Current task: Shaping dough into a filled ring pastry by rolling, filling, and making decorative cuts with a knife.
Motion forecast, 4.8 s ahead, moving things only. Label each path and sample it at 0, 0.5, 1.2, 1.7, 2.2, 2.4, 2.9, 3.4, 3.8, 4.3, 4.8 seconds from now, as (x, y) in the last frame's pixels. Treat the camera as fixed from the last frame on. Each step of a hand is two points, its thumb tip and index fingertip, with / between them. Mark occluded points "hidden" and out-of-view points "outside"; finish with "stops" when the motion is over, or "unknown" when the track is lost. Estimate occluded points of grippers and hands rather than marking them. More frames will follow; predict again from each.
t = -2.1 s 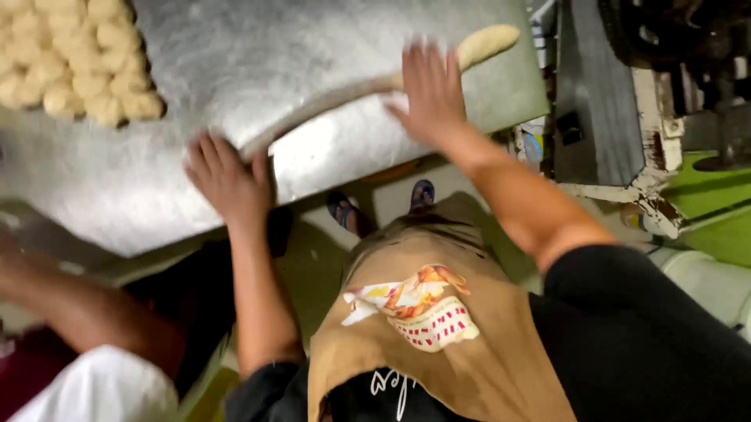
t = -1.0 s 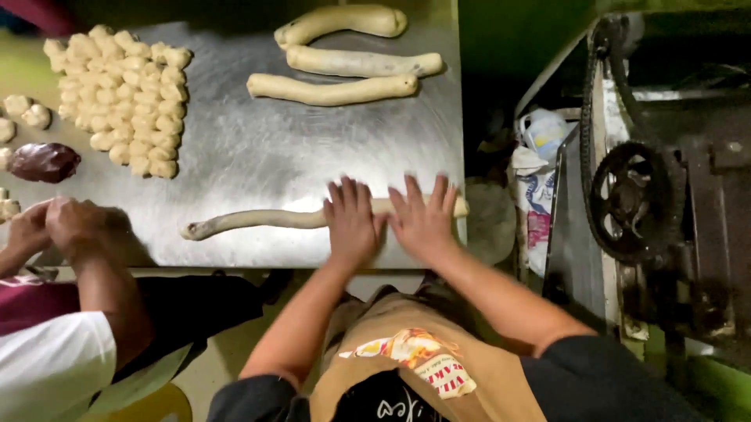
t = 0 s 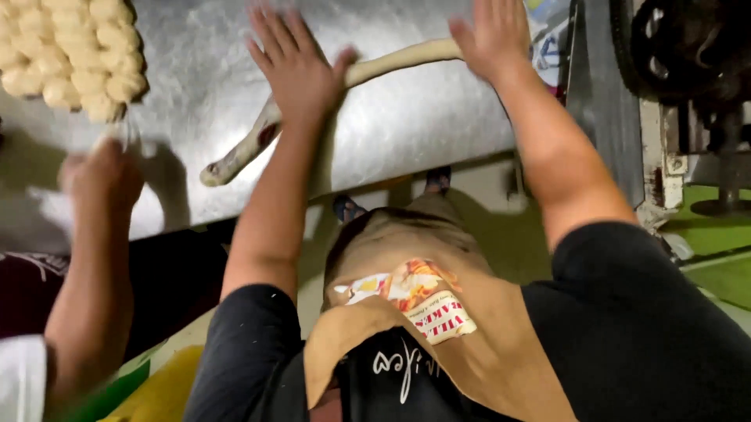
filled dough rope with dark streaks: (366, 70) (362, 80) (365, 107) (308, 137) (296, 130) (287, 141) (326, 118) (344, 122) (341, 123) (310, 125) (293, 139)
left hand: (356, 50)/(295, 13) (318, 54)/(261, 16) (295, 147)/(268, 115) (252, 213)/(218, 185) (201, 182)/(154, 168) (221, 198)/(165, 180) (184, 185)/(156, 175) (148, 185)/(138, 179) (157, 184)/(142, 177) (177, 165)/(147, 173) (195, 162)/(152, 171)

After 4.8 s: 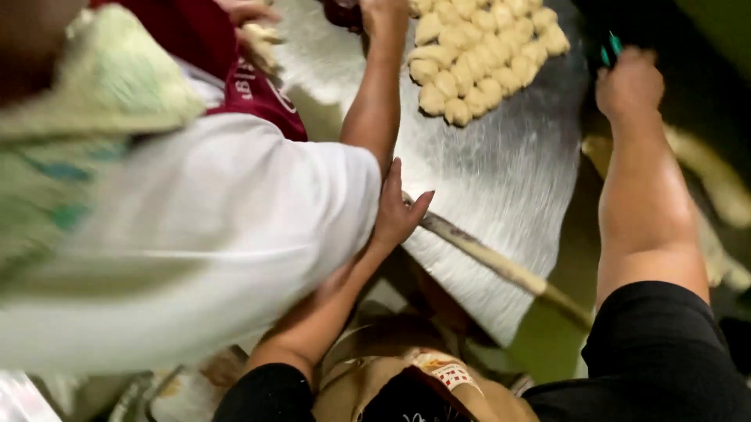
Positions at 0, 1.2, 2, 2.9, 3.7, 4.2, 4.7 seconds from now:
filled dough rope with dark streaks: (505, 267) (459, 243) (413, 215) (409, 217) (429, 235) (445, 234) (486, 267)
teal and black utility knife: (611, 50) (425, 396) (381, 230) (383, 240) (407, 250) (437, 260) (461, 285)
left hand: (429, 192)/(398, 159) (382, 194)/(391, 182) (391, 189)/(384, 186) (394, 194)/(384, 194) (396, 192)/(395, 181) (408, 199)/(400, 173) (410, 198)/(403, 173)
right hand: (603, 71)/(626, 67) (412, 403)/(413, 389) (361, 270)/(388, 234) (364, 272)/(389, 235) (390, 284)/(417, 249) (413, 293)/(441, 263) (442, 307)/(469, 279)

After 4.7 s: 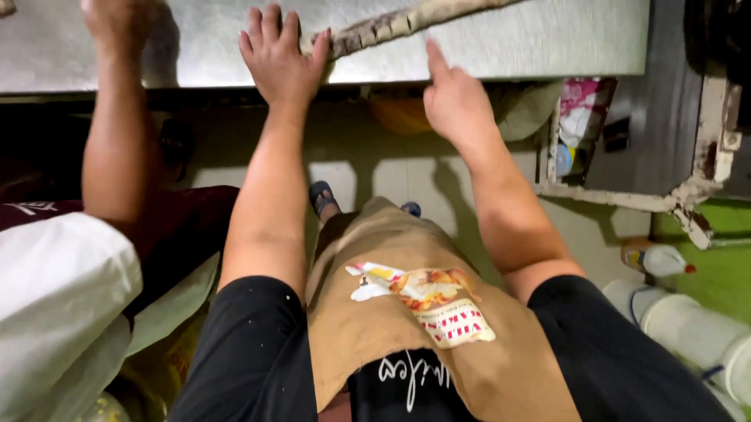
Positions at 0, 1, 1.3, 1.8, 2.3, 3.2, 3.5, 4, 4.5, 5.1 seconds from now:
filled dough rope with dark streaks: (437, 12) (441, 13) (454, 4) (466, 6) outside outside outside (489, 3) outside (455, 6)
teal and black utility knife: (429, 45) (483, 53) (505, 44) (547, 15) (589, 0) outside outside outside outside outside
left hand: (321, 26)/(293, 11) (319, 27)/(292, 11) (319, 28)/(294, 12) (319, 28)/(295, 13) (319, 28)/(298, 11) (336, 14)/outside (337, 17)/outside (333, 6)/outside (606, 50)/(602, 11) (306, 13)/(287, 53)
right hand: (433, 80)/(431, 33) (486, 72)/(482, 25) (515, 75)/(501, 24) (541, 60)/(537, 7) (577, 52)/(575, 2) (625, 38)/outside (643, 44)/outside (655, 47)/(659, 0) outside outside

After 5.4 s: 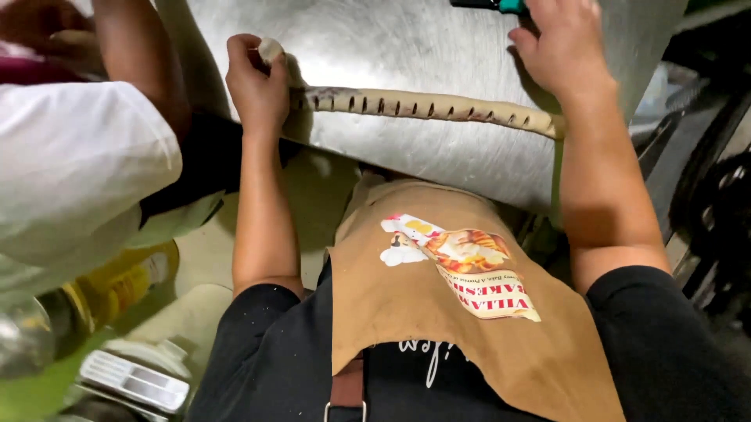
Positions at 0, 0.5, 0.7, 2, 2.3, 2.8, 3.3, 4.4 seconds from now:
filled dough rope with dark streaks: (405, 105) (422, 109) (441, 108) (407, 116) (426, 129) (393, 104) (398, 111) (402, 114)
left hand: (272, 52)/(262, 49) outside (461, 25)/(476, 17) (468, 146)/(459, 135) (406, 65)/(400, 33) (402, 28)/(433, 7) (407, 28)/(410, 29) (419, 43)/(416, 32)
right hand: (511, 37)/(517, 0) (423, 120)/(430, 91) (474, 123)/(485, 91) (475, 14)/(455, 17) (447, 20)/outside (474, 30)/(476, 1) (446, 30)/(435, 6) (417, 66)/(421, 29)

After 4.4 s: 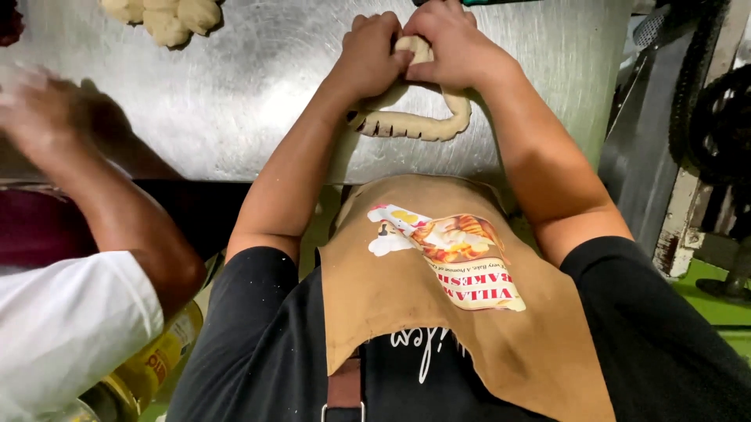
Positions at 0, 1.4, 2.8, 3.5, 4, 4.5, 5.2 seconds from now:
filled dough rope with dark streaks: (405, 125) (408, 124) (409, 128) (407, 130) (412, 126) (430, 131) (427, 141)
left hand: (404, 53)/(397, 43) (409, 61)/(403, 50) (414, 72)/(404, 5) (409, 81)/(403, 29) (413, 61)/(411, 43) (428, 117)/(414, 88) (424, 148)/(425, 128)
right hand: (408, 77)/(403, 39) (417, 35)/outside (418, 63)/(419, 35) (432, 83)/(434, 9) unknown

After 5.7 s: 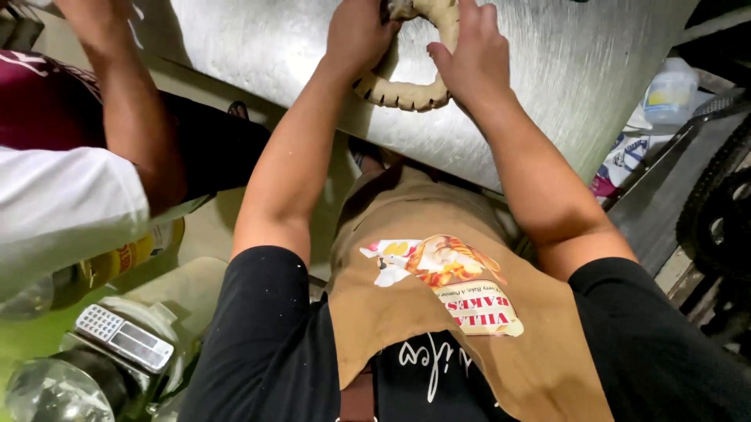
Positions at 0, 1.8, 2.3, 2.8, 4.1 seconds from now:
left hand: (392, 17)/(383, 1) (403, 39)/outside (432, 31)/outside (341, 80)/(332, 32) (328, 62)/(320, 40)

